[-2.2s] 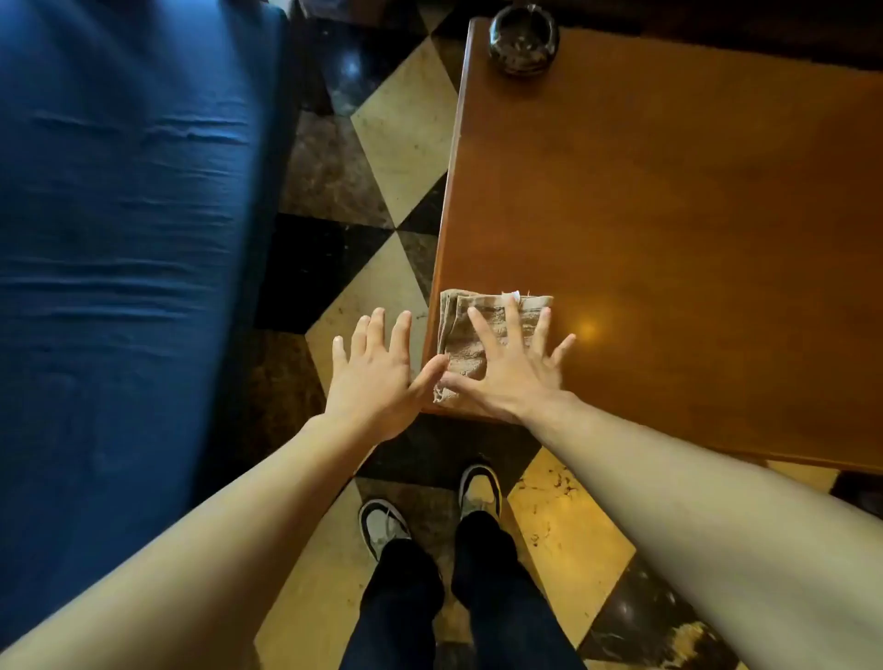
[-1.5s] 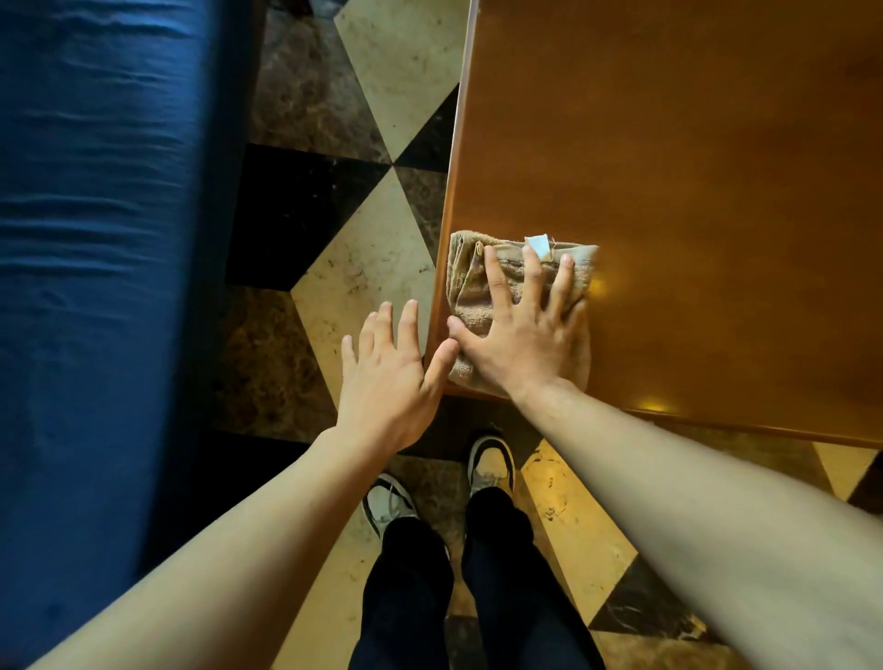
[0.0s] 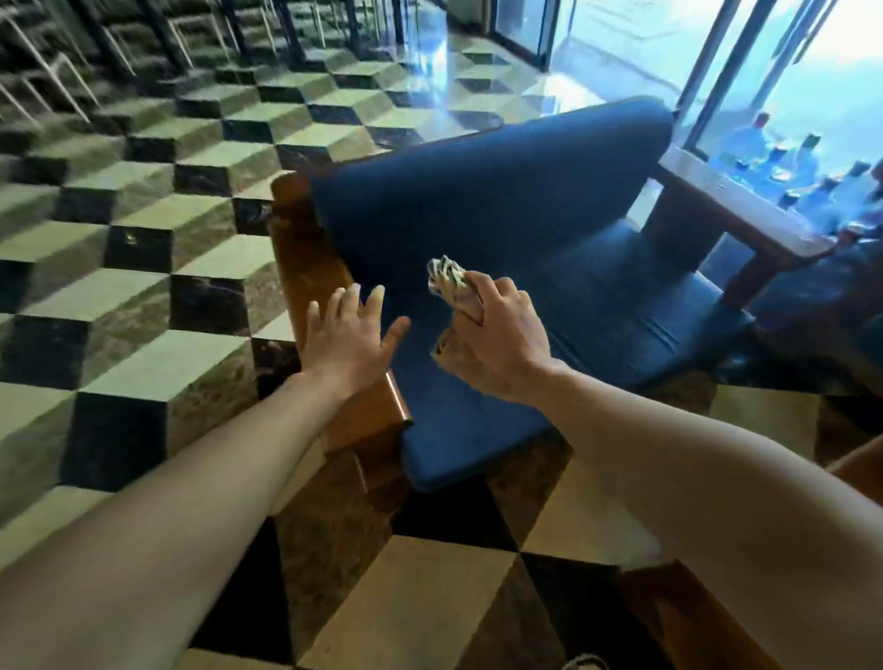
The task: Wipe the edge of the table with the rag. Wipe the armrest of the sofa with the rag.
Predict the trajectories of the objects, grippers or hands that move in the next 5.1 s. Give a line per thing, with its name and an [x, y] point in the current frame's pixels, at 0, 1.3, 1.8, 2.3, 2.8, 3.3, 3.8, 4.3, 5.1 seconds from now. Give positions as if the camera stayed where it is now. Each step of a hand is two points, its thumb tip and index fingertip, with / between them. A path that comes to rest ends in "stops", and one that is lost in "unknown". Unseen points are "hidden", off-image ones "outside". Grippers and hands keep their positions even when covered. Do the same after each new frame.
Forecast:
beige folded rag: [454, 304] [292, 209] [279, 238] [300, 253] [335, 272] [327, 279] [343, 285] [340, 281] [336, 309]
left hand: [402, 317]/[373, 286] [259, 220]/[249, 211] [271, 249]/[266, 240] [275, 265]/[280, 254] [292, 257]/[307, 261] [318, 260]/[329, 256] [318, 257]/[329, 257] [321, 255]/[330, 260] [343, 273]/[356, 277]
right hand: [461, 310]/[466, 276] [294, 212]/[304, 203] [272, 249]/[283, 232] [284, 260]/[297, 243] [318, 268]/[346, 260] [304, 280]/[330, 268] [328, 273]/[358, 273] [327, 269]/[352, 272] [329, 291]/[358, 295]

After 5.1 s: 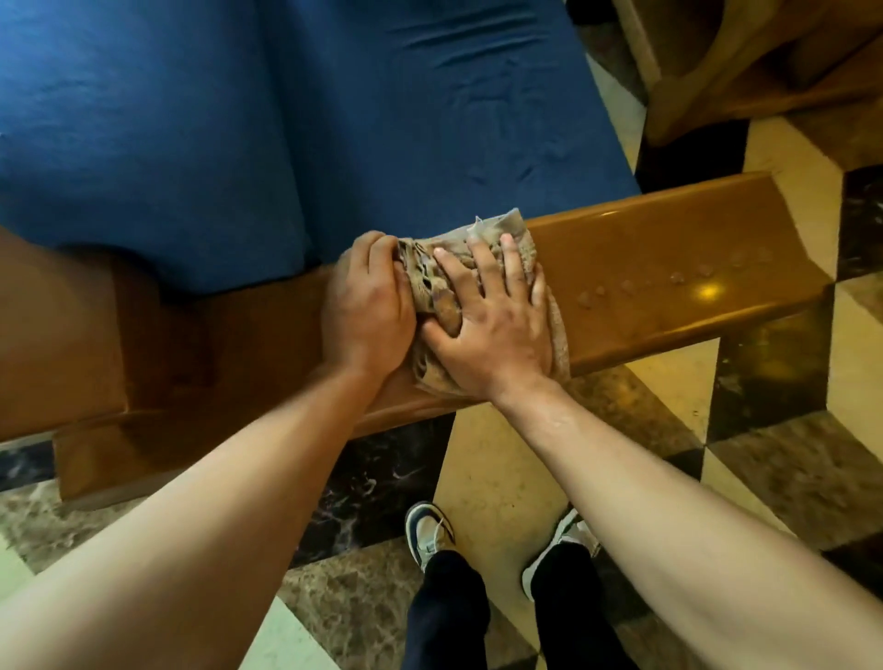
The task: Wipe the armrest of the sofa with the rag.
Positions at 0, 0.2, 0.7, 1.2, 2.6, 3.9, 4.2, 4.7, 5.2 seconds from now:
beige folded rag: [480, 297] [486, 261] [509, 275] [605, 315] [659, 282] [697, 261] [744, 266] [674, 191] [765, 263]
left hand: [394, 260]/[389, 245] [409, 258]/[396, 249] [414, 256]/[396, 261] [501, 255]/[486, 242] [579, 233]/[558, 225] [582, 231]/[565, 222] [644, 213]/[621, 213] stops
right hand: [426, 311]/[442, 246] [434, 252]/[455, 225] [470, 300]/[475, 237] [573, 342]/[592, 288] [626, 319]/[647, 263] [663, 287]/[680, 225] [725, 280]/[753, 227] [669, 159]/[670, 164] [761, 275]/[786, 239]

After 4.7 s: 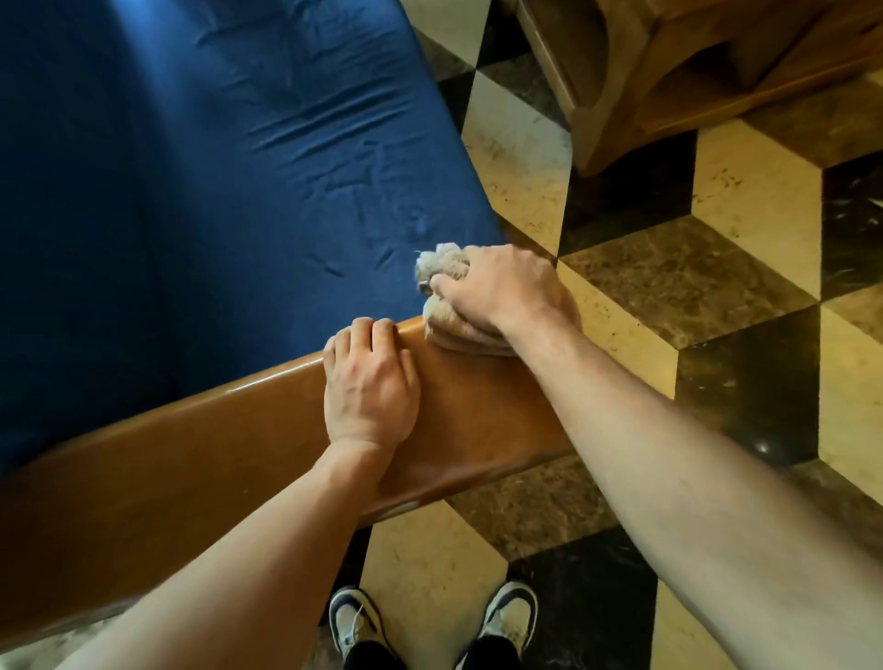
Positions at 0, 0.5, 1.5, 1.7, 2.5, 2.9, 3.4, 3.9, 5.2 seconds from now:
beige folded rag: [462, 300] [532, 395] [585, 74] outside outside outside outside outside outside
left hand: [397, 347]/[387, 335] [393, 347]/[386, 334] [420, 54]/[410, 77] outside outside outside outside outside outside
right hand: [437, 274]/[464, 268] [520, 413]/[562, 360] [571, 23]/[570, 22] outside outside outside outside outside outside

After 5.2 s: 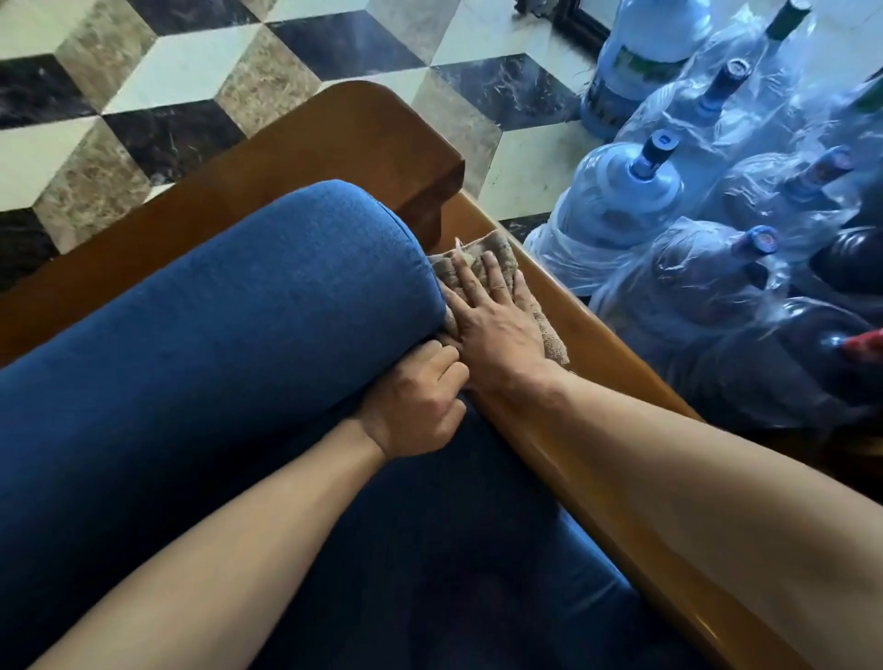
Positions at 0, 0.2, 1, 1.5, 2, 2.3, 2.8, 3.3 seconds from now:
beige folded rag: [494, 297] [510, 292] [536, 339] [540, 329] [543, 373] [576, 305] [577, 404] [619, 373]
left hand: [451, 387]/[445, 396] [476, 338]/[481, 351] [517, 238]/[503, 233] [518, 238]/[502, 241] [541, 260]/[521, 256] [536, 252]/[520, 253] [562, 279]/[543, 274] [558, 288]/[550, 276]
right hand: [431, 328]/[433, 271] [476, 311]/[488, 258] [483, 354]/[521, 295] [474, 330]/[534, 280] [492, 418]/[533, 330] [569, 294]/[595, 300] [525, 437]/[585, 363] [568, 375]/[618, 351]

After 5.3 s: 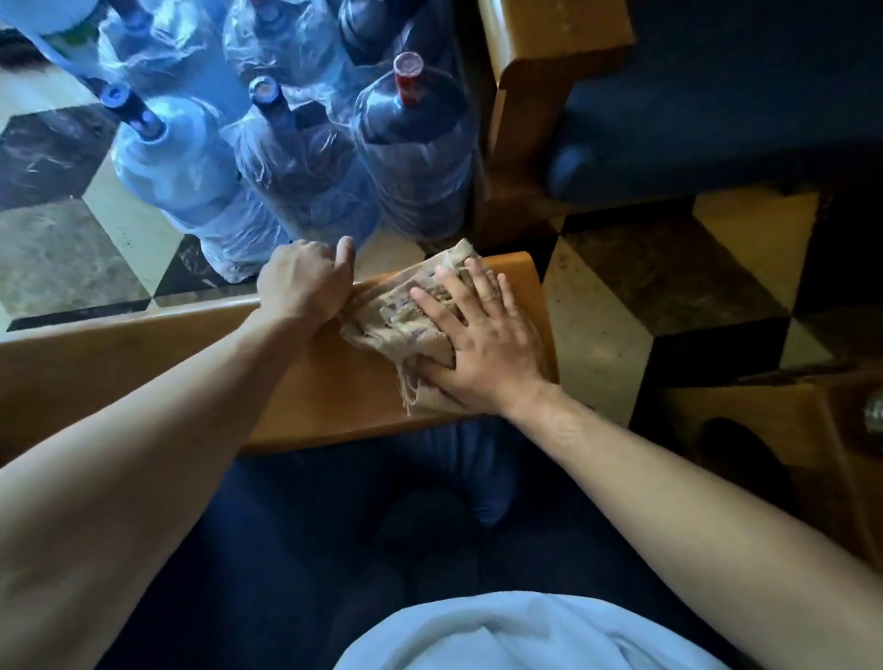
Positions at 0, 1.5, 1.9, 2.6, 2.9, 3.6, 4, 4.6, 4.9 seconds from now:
beige folded rag: [425, 325] [480, 339] [487, 250] [725, 64] outside outside outside outside outside
left hand: [350, 237]/[340, 270] [343, 239]/[340, 278] [412, 240]/[392, 260] [589, 16]/[545, 68] outside outside outside outside outside
right hand: [413, 348]/[424, 283] [453, 359]/[495, 312] [478, 230]/[501, 227] outside/[728, 25] outside outside outside outside outside

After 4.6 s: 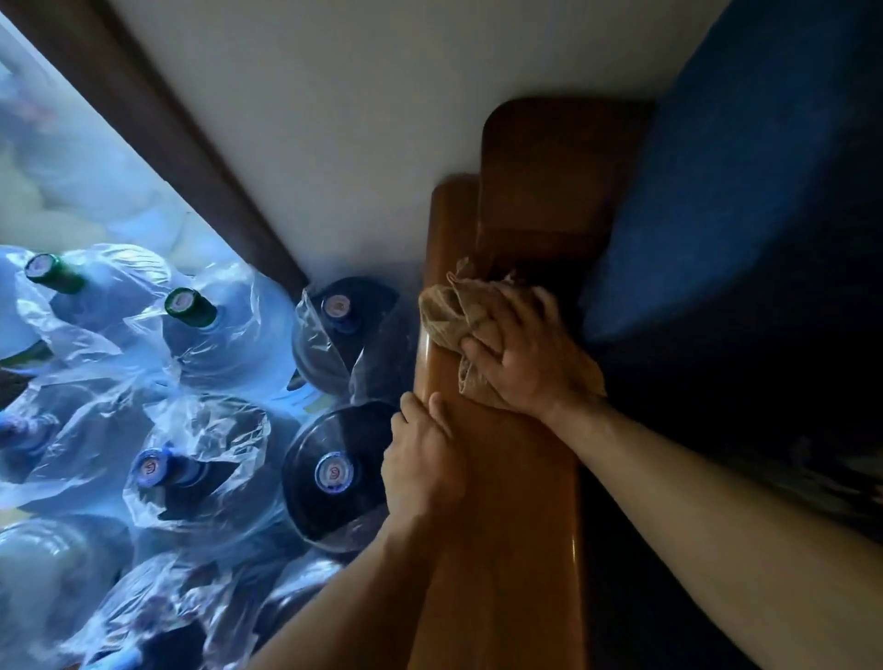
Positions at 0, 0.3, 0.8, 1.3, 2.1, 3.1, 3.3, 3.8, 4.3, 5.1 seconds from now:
beige folded rag: [490, 332] [412, 328] [450, 336] [489, 348] [516, 369] [445, 409] [437, 460] [514, 430] [578, 483] [564, 562]
left hand: [436, 391]/[427, 401] [434, 398]/[418, 397] [434, 398]/[430, 406] [413, 399]/[431, 409] [414, 453]/[421, 453] [399, 501]/[425, 490] [429, 543]/[427, 521] [405, 563]/[407, 519] [391, 619]/[421, 618] [382, 652]/[402, 664]
right hand: [467, 339]/[469, 287] [382, 346]/[378, 310] [429, 358]/[447, 305] [442, 364]/[491, 314] [485, 383]/[550, 347] [400, 429]/[446, 367] [423, 506]/[437, 432] [455, 459]/[510, 412] [556, 494]/[600, 484] [536, 599]/[596, 567]

